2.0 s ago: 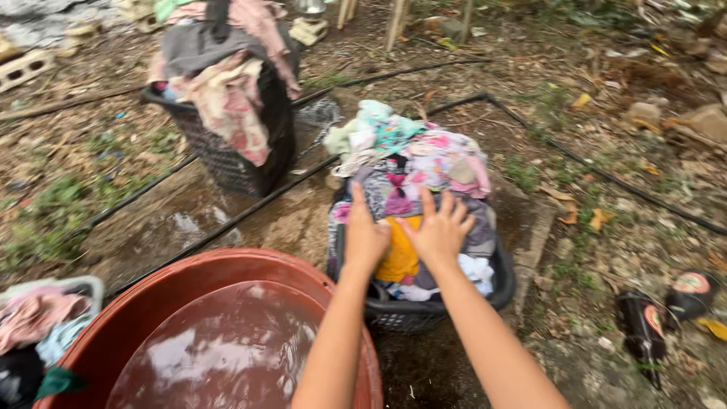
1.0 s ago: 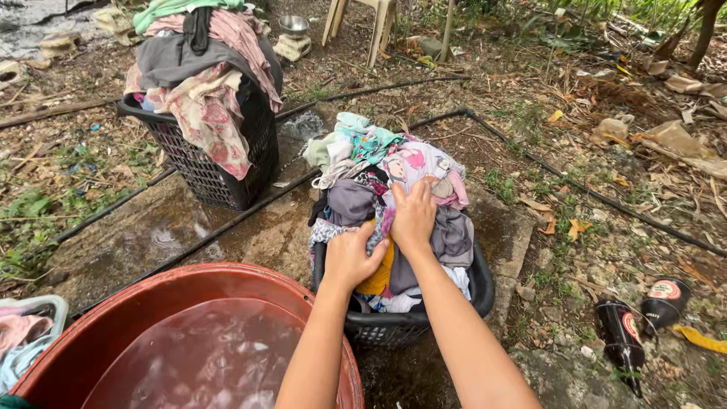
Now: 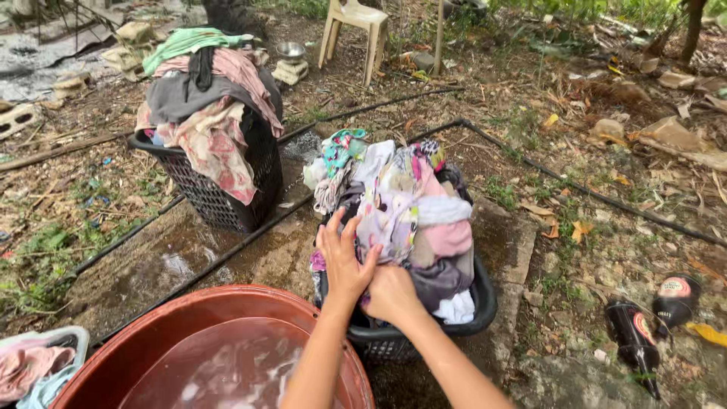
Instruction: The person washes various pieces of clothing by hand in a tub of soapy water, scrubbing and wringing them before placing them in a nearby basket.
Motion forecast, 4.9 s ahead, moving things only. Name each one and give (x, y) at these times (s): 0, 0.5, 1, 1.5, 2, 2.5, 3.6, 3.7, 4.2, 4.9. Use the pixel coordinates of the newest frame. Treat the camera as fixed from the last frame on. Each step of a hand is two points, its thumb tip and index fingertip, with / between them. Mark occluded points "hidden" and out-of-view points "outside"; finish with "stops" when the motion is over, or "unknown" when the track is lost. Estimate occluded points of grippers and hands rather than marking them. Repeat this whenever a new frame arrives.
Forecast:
bundle of mixed clothes: (400, 216) (407, 219) (405, 236) (268, 326) (252, 389) (264, 396) (251, 388) (250, 383) (196, 375) (245, 379)
pink garment: (448, 236) (448, 241) (445, 250) (312, 340) hidden hidden hidden hidden hidden (261, 408)
left hand: (377, 242)/(354, 212) (409, 201)/(395, 169) (406, 266)/(404, 225) (238, 365)/(211, 326) (231, 387)/(221, 397) outside/(243, 390) (234, 381)/(224, 379) (218, 371)/(209, 370) (254, 378)/(246, 363) outside
right hand: (363, 296)/(367, 284) (354, 295)/(364, 291) (353, 293)/(350, 282) outside/(257, 390) outside/(299, 408) outside/(260, 404) (280, 380)/(285, 374) (265, 370)/(270, 366) (184, 352)/(206, 347) outside/(264, 374)

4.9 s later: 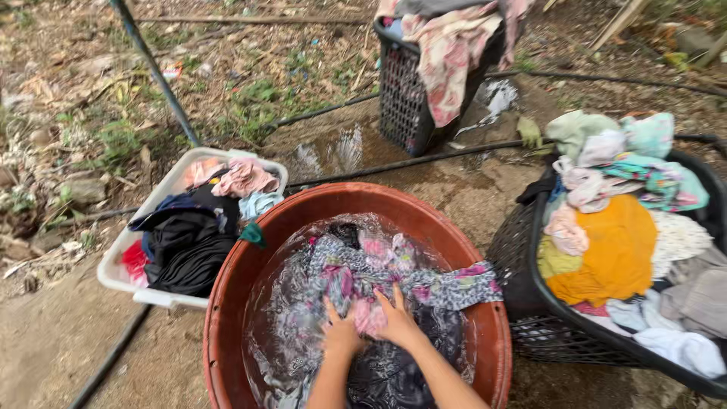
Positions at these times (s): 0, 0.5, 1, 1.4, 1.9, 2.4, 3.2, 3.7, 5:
pink garment: (366, 315) (376, 342) (371, 286) (379, 282) (383, 274) (389, 291) (396, 241) (402, 280) (350, 272)
left hand: (357, 332)/(346, 316) (365, 334)/(347, 327) (342, 239)/(332, 263) (303, 225)/(310, 230) (372, 318)/(359, 295) (377, 331)/(371, 308) (364, 286)/(348, 270) (423, 281)/(415, 265) (309, 210)/(313, 207)
right hand: (376, 331)/(376, 289) (393, 340)/(393, 332) (428, 242)/(420, 249) (473, 238)/(476, 235) (394, 303)/(391, 277) (401, 322)/(403, 294) (439, 209)/(433, 202) (396, 265)/(390, 249) (385, 261)/(375, 241)

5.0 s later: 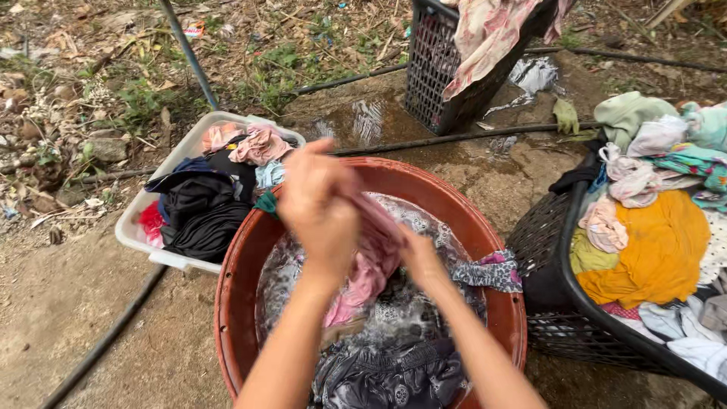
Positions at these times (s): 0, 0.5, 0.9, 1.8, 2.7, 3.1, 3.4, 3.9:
pink garment: (366, 256) (370, 270) (373, 266) (371, 223) (390, 253) (371, 230) (389, 224) (387, 229)
left hand: (332, 187)/(338, 184) (320, 254)/(324, 245) (346, 299)/(347, 266) (293, 173)/(290, 184) (374, 291)/(367, 254) (394, 262)/(356, 227) (348, 219)/(340, 200) (354, 208)/(366, 198)
right hand: (400, 247)/(392, 225) (409, 261)/(419, 236) (402, 289)/(410, 254) (456, 206)/(469, 204) (396, 287)/(404, 257) (387, 242)/(396, 234) (426, 220)/(437, 197) (377, 240)/(388, 225)

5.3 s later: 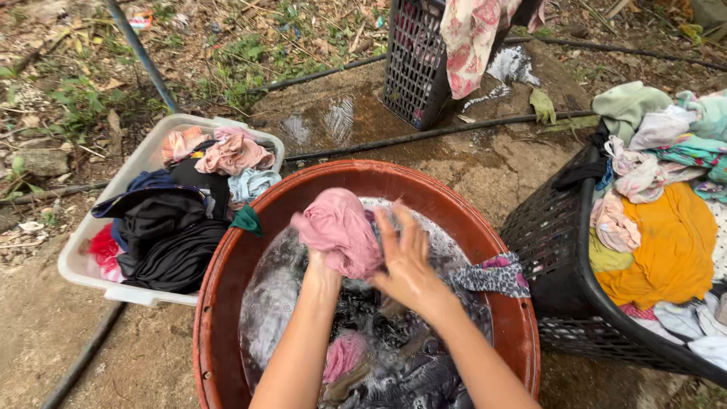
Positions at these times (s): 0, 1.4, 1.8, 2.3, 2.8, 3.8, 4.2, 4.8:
pink garment: (341, 231) (425, 239) (386, 251) (183, 192) (133, 219) (144, 229) stops
small black garment: hidden hidden hidden hidden hidden hidden (366, 293) (387, 251)
left hand: (329, 199)/(340, 190) (438, 247)/(437, 231) (385, 233)/(378, 219) (160, 197)/(149, 177) (177, 248)/(156, 222) (369, 288)/(364, 259) (362, 253)/(353, 245) (356, 229)/(347, 210)
right hand: (364, 279)/(374, 210) (429, 218)/(421, 221) (417, 225)/(408, 220) (237, 190)/(255, 144) (202, 244)/(183, 206) (387, 325)/(395, 290) (393, 292)/(394, 275) (413, 230)/(406, 214)

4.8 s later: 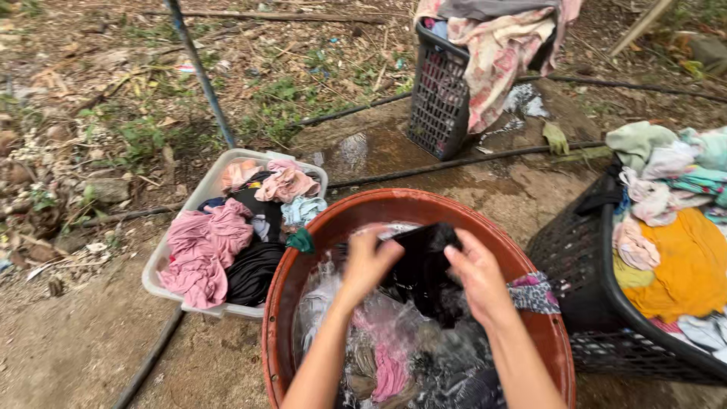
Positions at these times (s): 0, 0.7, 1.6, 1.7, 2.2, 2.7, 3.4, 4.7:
small black garment: (423, 267) (435, 277) (409, 237) (413, 236) (403, 263) (402, 305) (445, 238) (403, 270)
left hand: (391, 247)/(382, 230) (499, 299)/(478, 290) (369, 206)/(363, 213) (369, 202)/(364, 209) (388, 275)/(374, 246) (398, 305)/(391, 287) (410, 261)/(399, 240) (394, 284)/(377, 255)
right hand: (449, 247)/(442, 232) (472, 261)/(458, 254) (484, 239)/(486, 212) (479, 241)/(487, 211) (421, 283)/(428, 262) (411, 306)/(415, 297) (480, 212)/(483, 208) (424, 294)/(431, 267)

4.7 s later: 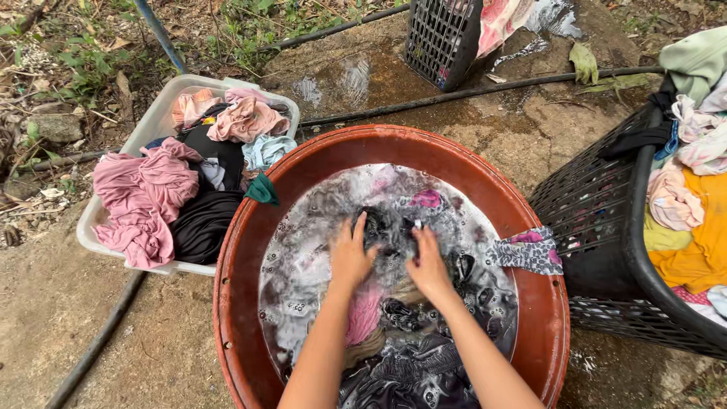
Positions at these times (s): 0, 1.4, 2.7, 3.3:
small black garment: (389, 231) (415, 205) (372, 188) (423, 212)
left hand: (378, 246)/(360, 213) (381, 189)/(402, 184) (333, 161)/(372, 168) (418, 178)/(425, 183)
right hand: (410, 257)/(420, 227) (425, 219)/(427, 193) (391, 241)/(406, 194) (399, 223)/(417, 204)

